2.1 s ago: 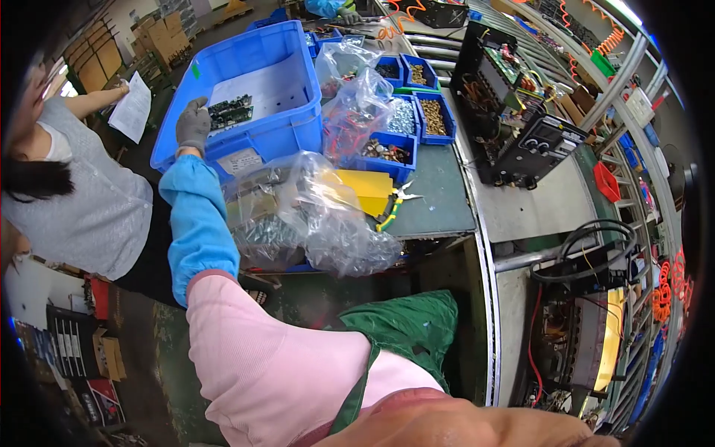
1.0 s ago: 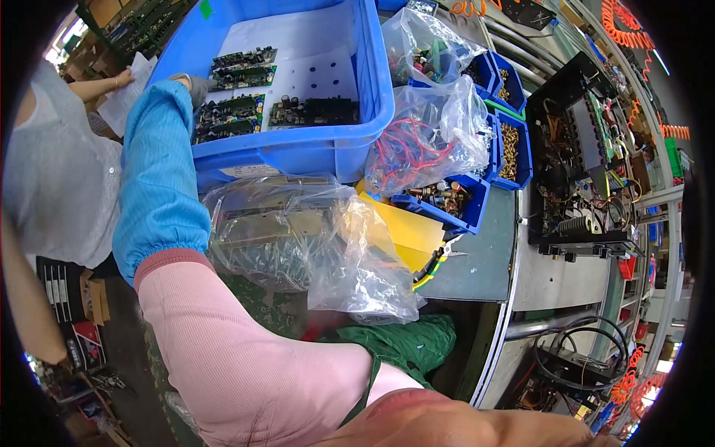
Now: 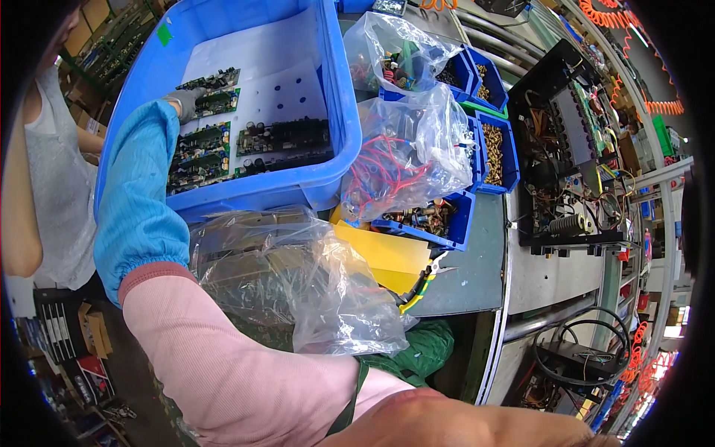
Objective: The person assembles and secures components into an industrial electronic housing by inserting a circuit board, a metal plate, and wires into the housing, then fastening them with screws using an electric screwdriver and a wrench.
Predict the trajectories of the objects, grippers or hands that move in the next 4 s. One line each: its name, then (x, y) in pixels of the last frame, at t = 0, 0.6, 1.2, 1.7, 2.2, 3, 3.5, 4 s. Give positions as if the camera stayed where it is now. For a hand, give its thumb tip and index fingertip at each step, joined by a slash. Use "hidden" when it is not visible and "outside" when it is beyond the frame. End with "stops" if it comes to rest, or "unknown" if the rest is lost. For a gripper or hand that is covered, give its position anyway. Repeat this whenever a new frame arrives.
left hand: (181, 114)/(205, 90) (400, 114)/(433, 93) (423, 191)/(433, 173) (424, 191)/(434, 172) unknown

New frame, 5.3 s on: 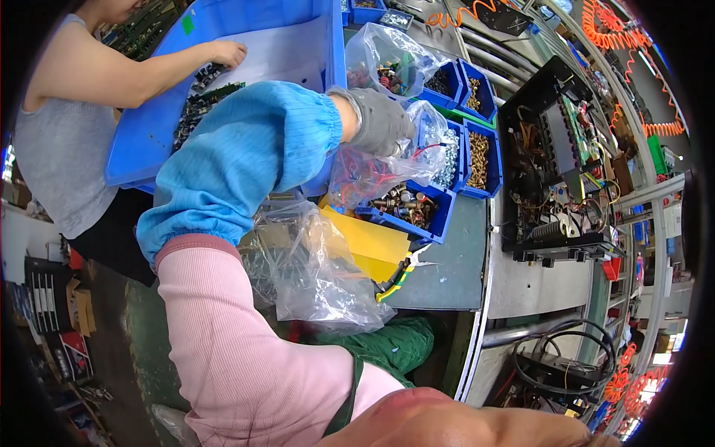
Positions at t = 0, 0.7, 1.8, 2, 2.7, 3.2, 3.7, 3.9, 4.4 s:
left hand: (389, 146)/(398, 137) (387, 148)/(400, 138) (391, 148)/(407, 135) (393, 146)/(407, 131) (453, 275)/(474, 263) (467, 379)/(471, 375) stops

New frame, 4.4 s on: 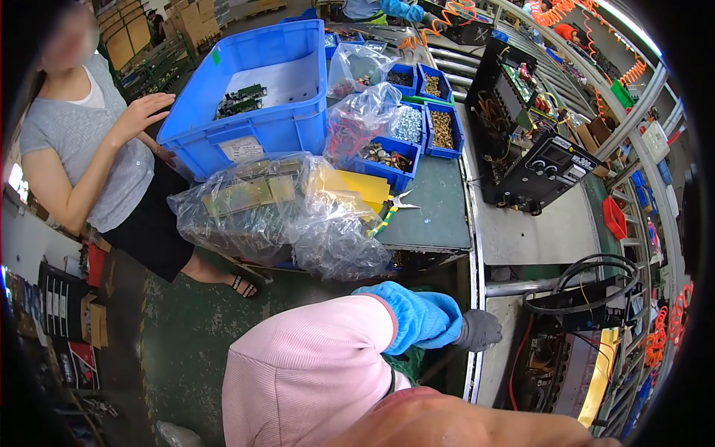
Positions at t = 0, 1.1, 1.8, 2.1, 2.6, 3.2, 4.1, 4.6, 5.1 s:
left hand: (487, 345)/(490, 340) (485, 343)/(489, 339) (484, 343)/(489, 339) (485, 344)/(489, 338) (484, 344)/(488, 339) (481, 332)/(489, 329) (473, 379)/(478, 379) (472, 381)/(478, 380) (459, 400)/(477, 395)

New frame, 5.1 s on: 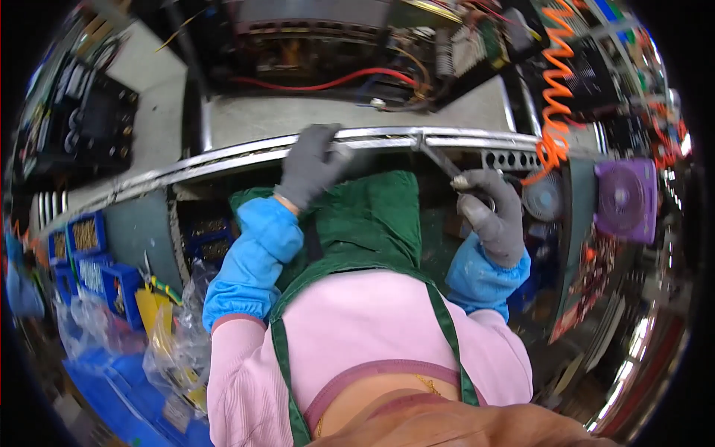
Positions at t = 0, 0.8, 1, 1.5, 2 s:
silver metal wrench: (445, 165) (135, 234) (137, 235) (139, 238) (142, 241)
open black welder housing with yellow top and red cable: (330, 42) (330, 42) (330, 42) (330, 42) (338, 29)
left hand: (351, 157)/(345, 133) (146, 247)/(134, 237) (148, 252)/(136, 242) (160, 159)/(135, 144) (214, 29)/(166, 39)
right hand: (466, 203)/(458, 187) (393, 180)/(388, 160) (394, 180)/(391, 160) (467, 129)/(484, 112) (455, 108)/(474, 95)

